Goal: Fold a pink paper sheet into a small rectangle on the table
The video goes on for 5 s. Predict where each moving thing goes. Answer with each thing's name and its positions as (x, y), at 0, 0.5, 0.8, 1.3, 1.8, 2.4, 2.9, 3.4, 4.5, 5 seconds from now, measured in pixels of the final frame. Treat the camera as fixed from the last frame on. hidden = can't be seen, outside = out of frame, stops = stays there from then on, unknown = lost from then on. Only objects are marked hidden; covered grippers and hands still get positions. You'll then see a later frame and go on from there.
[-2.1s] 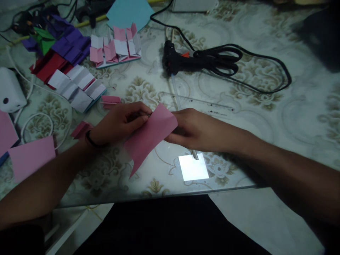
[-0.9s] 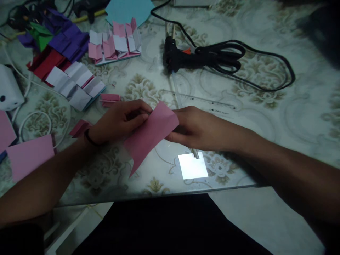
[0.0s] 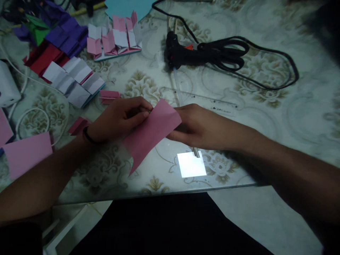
pink paper sheet: (151, 132) (151, 131) (147, 134) stops

